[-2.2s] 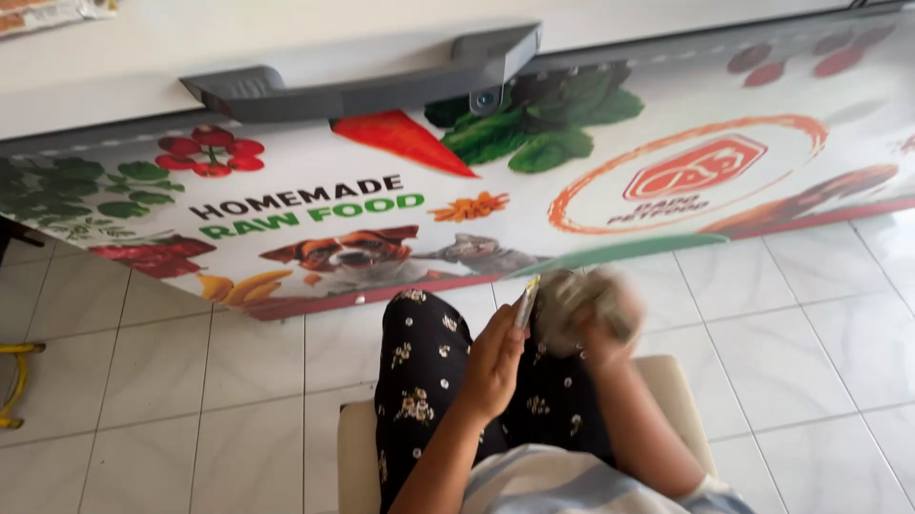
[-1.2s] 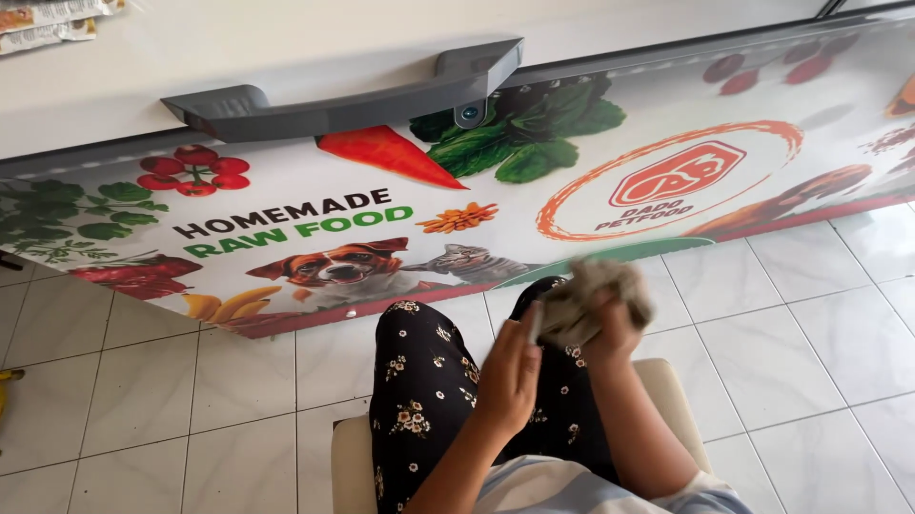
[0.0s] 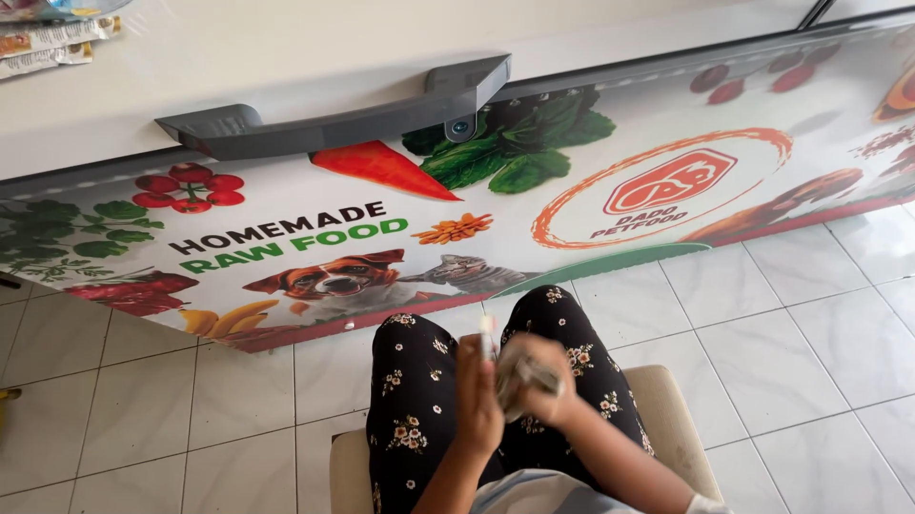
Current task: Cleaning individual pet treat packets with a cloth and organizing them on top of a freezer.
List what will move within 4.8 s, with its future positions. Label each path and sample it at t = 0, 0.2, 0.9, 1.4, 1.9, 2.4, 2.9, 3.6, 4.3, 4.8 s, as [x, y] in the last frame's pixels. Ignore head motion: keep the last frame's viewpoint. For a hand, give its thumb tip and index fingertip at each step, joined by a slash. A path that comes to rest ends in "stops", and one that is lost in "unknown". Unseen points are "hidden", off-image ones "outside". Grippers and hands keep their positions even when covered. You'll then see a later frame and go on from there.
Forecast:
olive-grey cloth: [523, 377] [602, 291] [555, 342] [507, 378] [525, 409] [504, 370] [526, 374] [515, 328] [503, 333] [503, 326]
teal and white treat packet: [486, 343] [527, 343] [500, 346] [469, 342] [454, 336] [453, 340] [463, 347] [79, 21] [24, 35] [24, 35]
teal and white treat packet: hidden hidden hidden hidden hidden hidden outside outside outside [484, 9]
left hand: [485, 362]/[497, 332] [523, 363]/[538, 340] [490, 349]/[503, 331] [466, 349]/[473, 330] [458, 341]/[459, 298] [456, 358]/[455, 314] [458, 347]/[468, 309] [91, 39]/outside [195, 61]/[194, 11] [469, 50]/[469, 3]
right hand: [524, 380]/[516, 362] [606, 293]/[611, 267] [552, 354]/[540, 328] [513, 405]/[508, 381] [531, 419]/[524, 397] [502, 389]/[502, 367] [531, 377]/[516, 348] [509, 314]/[505, 305] [499, 313]/[494, 309] [501, 308]/[498, 305]

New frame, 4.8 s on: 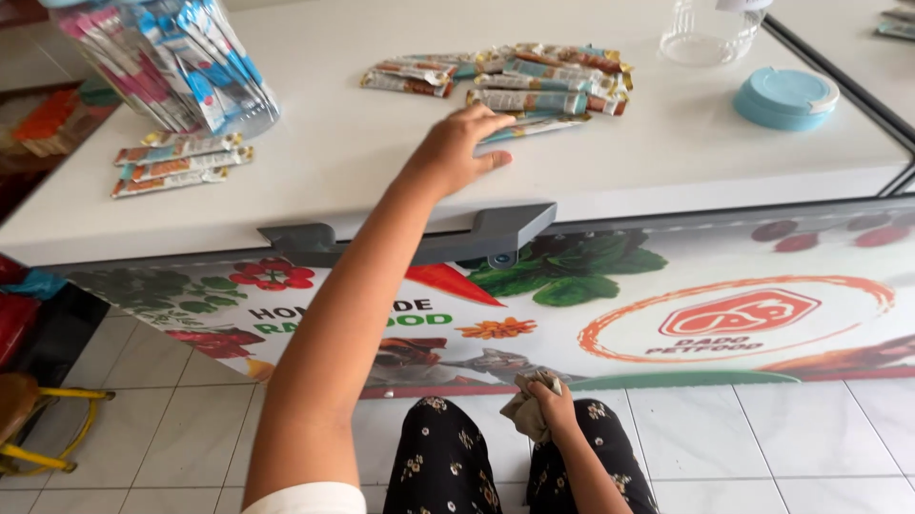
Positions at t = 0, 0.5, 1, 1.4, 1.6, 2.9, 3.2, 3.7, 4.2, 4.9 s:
olive-grey cloth: [532, 404] [532, 405] [528, 421] [536, 449] [536, 433] [661, 425] [656, 449] [629, 419] [557, 473] [618, 457]
teal and white treat packet: [529, 128] [512, 152] [425, 244] [491, 371] [514, 383] [569, 435] [563, 462] [552, 430] [521, 418] [567, 455]
left hand: [511, 161]/[516, 123] [483, 153]/[482, 149] [428, 299]/[429, 248] [497, 405]/[484, 372] [512, 437]/[507, 392] [554, 487]/[553, 432] [545, 498]/[554, 431] [548, 470]/[560, 435] [534, 467]/[535, 415] [549, 479]/[558, 430]
right hand: [533, 384]/[530, 380] [530, 387]/[529, 380] [534, 401]/[530, 393] [543, 453]/[542, 424] [542, 419]/[557, 400] [647, 438]/[659, 415] [659, 447]/[673, 426] [623, 435]/[628, 415] [560, 487]/[556, 466] [614, 453]/[620, 427]

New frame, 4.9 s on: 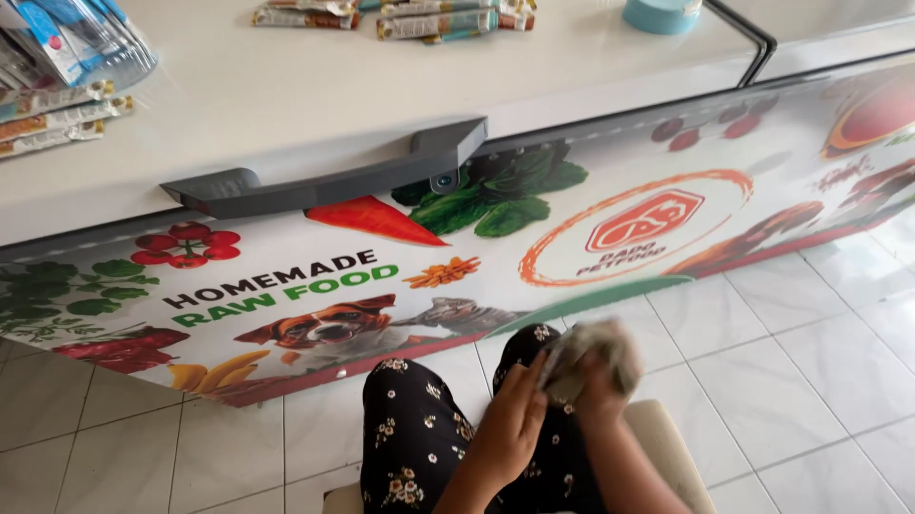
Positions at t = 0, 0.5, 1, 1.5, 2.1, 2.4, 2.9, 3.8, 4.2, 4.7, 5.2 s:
olive-grey cloth: [589, 360] [546, 381] [601, 360] [541, 409] [530, 422] [572, 361] [547, 382] [554, 383] [561, 349] [511, 328] [483, 375]
teal and white treat packet: [548, 367] [515, 358] [542, 380] [519, 350] [471, 349] [517, 351] [525, 342] [493, 371] [521, 417] [386, 315] [163, 101]
left hand: [536, 392]/[534, 349] [503, 381]/[506, 349] [535, 398]/[544, 363] [476, 378]/[514, 352] [470, 374]/[487, 346] [524, 382]/[536, 353] [513, 392]/[520, 360] [496, 376]/[484, 338] [525, 420]/[529, 377] [393, 336]/[395, 324] [196, 116]/[182, 95]
right hand: [585, 357]/[585, 334] [544, 386]/[538, 368] [602, 346]/[598, 336] [535, 421]/[531, 398] [528, 421]/[520, 389] [566, 367]/[562, 343] [590, 306]/[579, 300] [557, 385]/[556, 360] [554, 358]/[556, 345] [512, 318]/[510, 312] [474, 356]/[471, 351]

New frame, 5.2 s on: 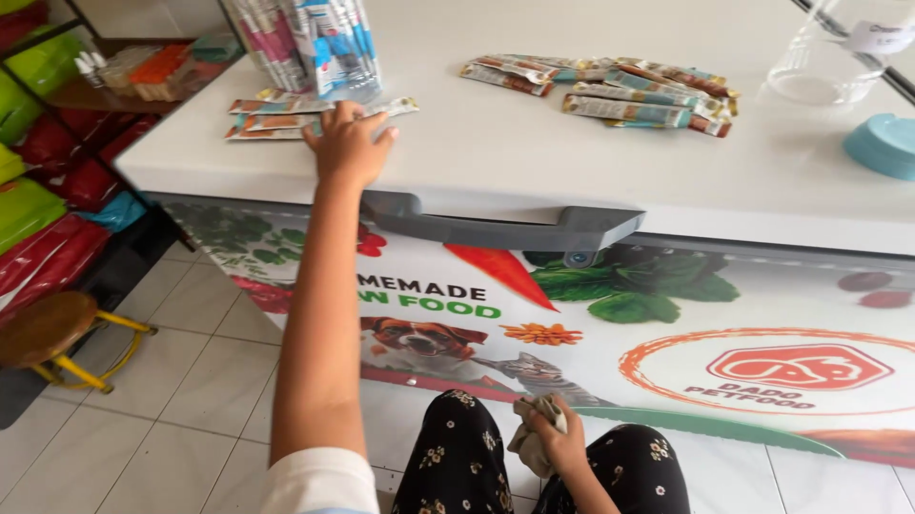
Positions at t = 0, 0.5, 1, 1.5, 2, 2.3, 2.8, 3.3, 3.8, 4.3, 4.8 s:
olive-grey cloth: [536, 434] [512, 407] [522, 403] [518, 403] [586, 452] outside outside [608, 496] [632, 509] [605, 482] [693, 437]
brown and white treat packet: [515, 69] [515, 69] [509, 72] [503, 46] [523, 454] [522, 428] [470, 458] [560, 446] [599, 481] [602, 483] [605, 486]
left hand: [385, 129]/[381, 110] [444, 120]/[446, 96] [489, 89]/[494, 93] [503, 65]/[502, 50] [515, 413]/[528, 386] [522, 424]/[535, 387] [464, 425]/[488, 385] [566, 460]/[587, 423] [575, 482]/[607, 451] [546, 447]/[567, 424] [590, 488]/[613, 481]
right hand: [535, 411]/[533, 405] [518, 383]/[514, 380] [527, 380]/[524, 377] [524, 384]/[522, 377] [603, 442]/[590, 410] outside/[562, 493] outside/[559, 488] [650, 482]/[634, 464] [622, 489]/[636, 477] [594, 489]/[597, 465] [696, 440]/[697, 436]

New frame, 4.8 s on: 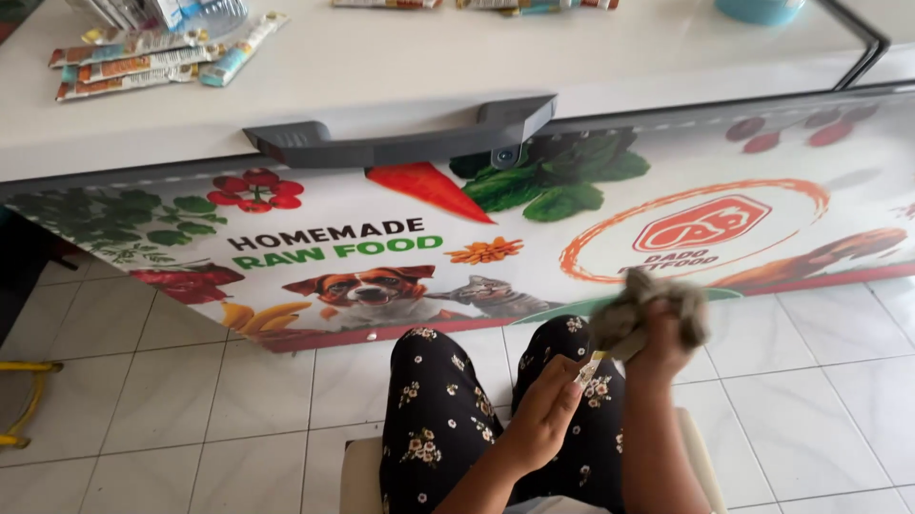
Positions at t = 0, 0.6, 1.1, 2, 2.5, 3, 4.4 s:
olive-grey cloth: [646, 314] [624, 333] [561, 388] [557, 356] [579, 319] [581, 329] [550, 427]
brown and white treat packet: [588, 371] [592, 369] [534, 349] [536, 351] [536, 353] [547, 369] [535, 375]
left hand: [573, 382]/[590, 372] [580, 384]/[585, 353] [523, 358]/[542, 344] [532, 366]/[534, 334] [526, 368]/[539, 342] [527, 366]/[539, 343] [519, 364]/[541, 356]
right hand: [650, 316]/[650, 313] [624, 329]/[624, 317] [550, 389]/[562, 356] [551, 347]/[564, 325] [553, 333]/[556, 319] [562, 341]/[567, 321] [538, 437]/[534, 409]

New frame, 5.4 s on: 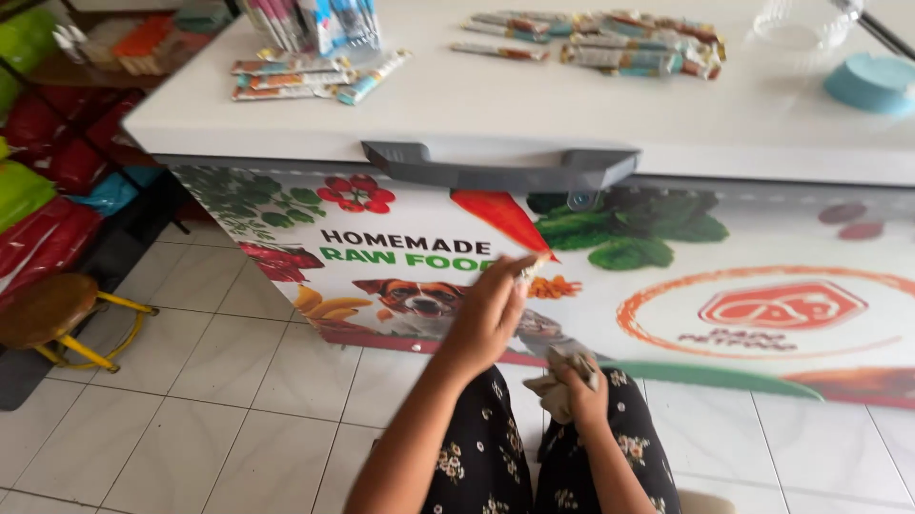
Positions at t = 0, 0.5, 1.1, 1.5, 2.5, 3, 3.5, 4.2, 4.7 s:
olive-grey cloth: [563, 383] [553, 384] [550, 385] [537, 392] [617, 369] [617, 415] [662, 406] [575, 409] [619, 389]
brown and white treat packet: [528, 273] [417, 45] [407, 58] stops
brown and white treat packet: [499, 51] [499, 51] [510, 56] [554, 65] [552, 291] [633, 354] [648, 362] [549, 335] [566, 351]
left hand: [517, 274]/[534, 244] [410, 76]/[397, 50] [476, 62]/[480, 68] [519, 69]/[523, 73] [555, 328]/[558, 316] [607, 393]/[615, 362] [599, 411]/[630, 388] [531, 381]/[558, 340] [567, 388]/[585, 368]
right hand: [561, 370]/[560, 360] [557, 361]/[557, 356] [553, 363]/[550, 360] [542, 367]/[538, 365] [635, 369]/[623, 353] [644, 425]/[658, 397] [649, 395]/[666, 393] [565, 416]/[572, 400] [614, 381]/[630, 369]

